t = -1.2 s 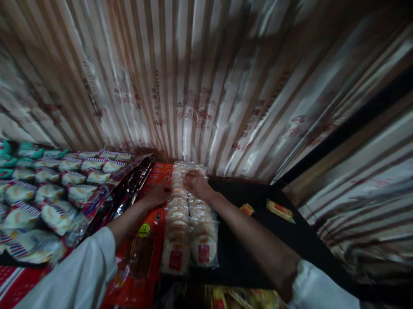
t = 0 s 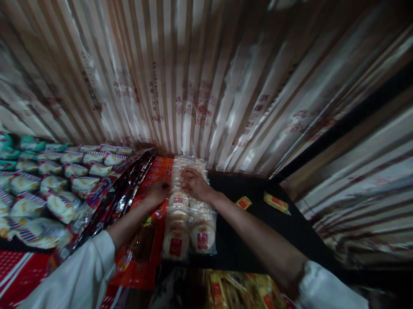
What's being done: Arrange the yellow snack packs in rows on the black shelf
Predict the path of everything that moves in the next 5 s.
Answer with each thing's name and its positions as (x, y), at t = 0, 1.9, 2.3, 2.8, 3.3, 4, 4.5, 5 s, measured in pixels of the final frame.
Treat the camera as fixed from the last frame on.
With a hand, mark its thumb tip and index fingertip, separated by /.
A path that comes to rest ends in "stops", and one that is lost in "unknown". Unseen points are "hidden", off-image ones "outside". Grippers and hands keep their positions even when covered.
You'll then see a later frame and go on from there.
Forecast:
left hand: (169, 188)/(171, 188) (169, 214)/(165, 217) (169, 207)/(167, 211) (168, 224)/(162, 226) (167, 211)/(165, 209) (191, 155)/(195, 156) (192, 158)/(195, 158) (194, 161)/(194, 162)
right hand: (182, 191)/(183, 189) (183, 202)/(182, 201) (183, 211)/(184, 210) (181, 211)/(182, 209) (188, 206)/(186, 203) (204, 163)/(203, 163) (204, 163)/(205, 165) (206, 163)/(208, 166)

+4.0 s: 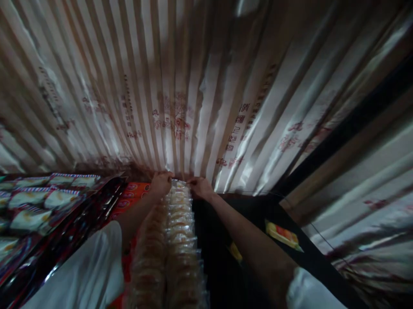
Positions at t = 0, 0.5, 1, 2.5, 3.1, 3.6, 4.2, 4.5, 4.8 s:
left hand: (169, 178)/(175, 177) (172, 180)/(176, 180) (174, 185)/(175, 186) (175, 197)/(174, 194) (176, 203)/(175, 202) (176, 209)/(174, 208) (174, 215)/(174, 216) (174, 215)/(174, 215) (173, 227)/(172, 217)
right hand: (188, 185)/(186, 185) (186, 187)/(187, 189) (188, 187)/(191, 190) (188, 204)/(188, 205) (189, 209)/(190, 212) (189, 218)/(191, 220) (188, 225)/(191, 228) (188, 223)/(189, 222) (191, 220)/(193, 223)

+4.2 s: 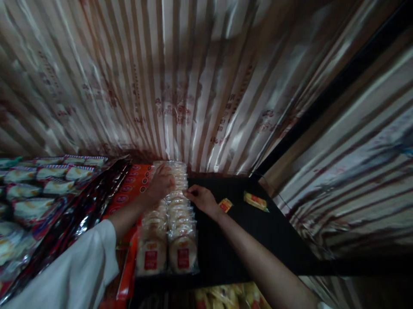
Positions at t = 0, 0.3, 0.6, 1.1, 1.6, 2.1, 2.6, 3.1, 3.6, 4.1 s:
left hand: (174, 186)/(174, 186) (174, 186)/(174, 186) (173, 194)/(173, 187) (174, 198)/(172, 186) (173, 197)/(172, 188) (174, 204)/(173, 191) (172, 208)/(170, 191) (177, 213)/(173, 194) (174, 216)/(174, 195) (176, 236)/(181, 219)
right hand: (185, 193)/(188, 195) (185, 191)/(186, 191) (188, 188)/(189, 192) (186, 192)/(188, 197) (187, 204)/(189, 207) (190, 202)/(192, 205) (189, 206)/(191, 210) (188, 212)/(191, 216) (189, 230)/(192, 235) (192, 225)/(194, 226)

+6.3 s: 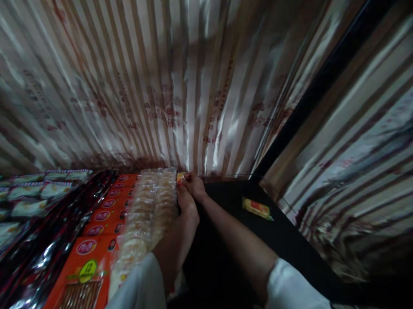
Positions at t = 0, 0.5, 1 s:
yellow snack pack with red label: (257, 209) (257, 209) (249, 213)
right hand: (183, 181)/(185, 179) (192, 184)/(192, 182) (254, 219)/(251, 212)

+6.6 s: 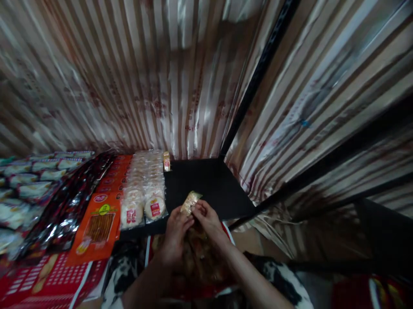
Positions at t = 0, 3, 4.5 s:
yellow snack pack with red label: (190, 203) (167, 169) (167, 169)
left hand: (189, 210)/(186, 208) (185, 182)/(187, 182) (198, 252)/(195, 236)
right hand: (191, 207)/(193, 205) (182, 175)/(182, 173) (207, 244)/(200, 243)

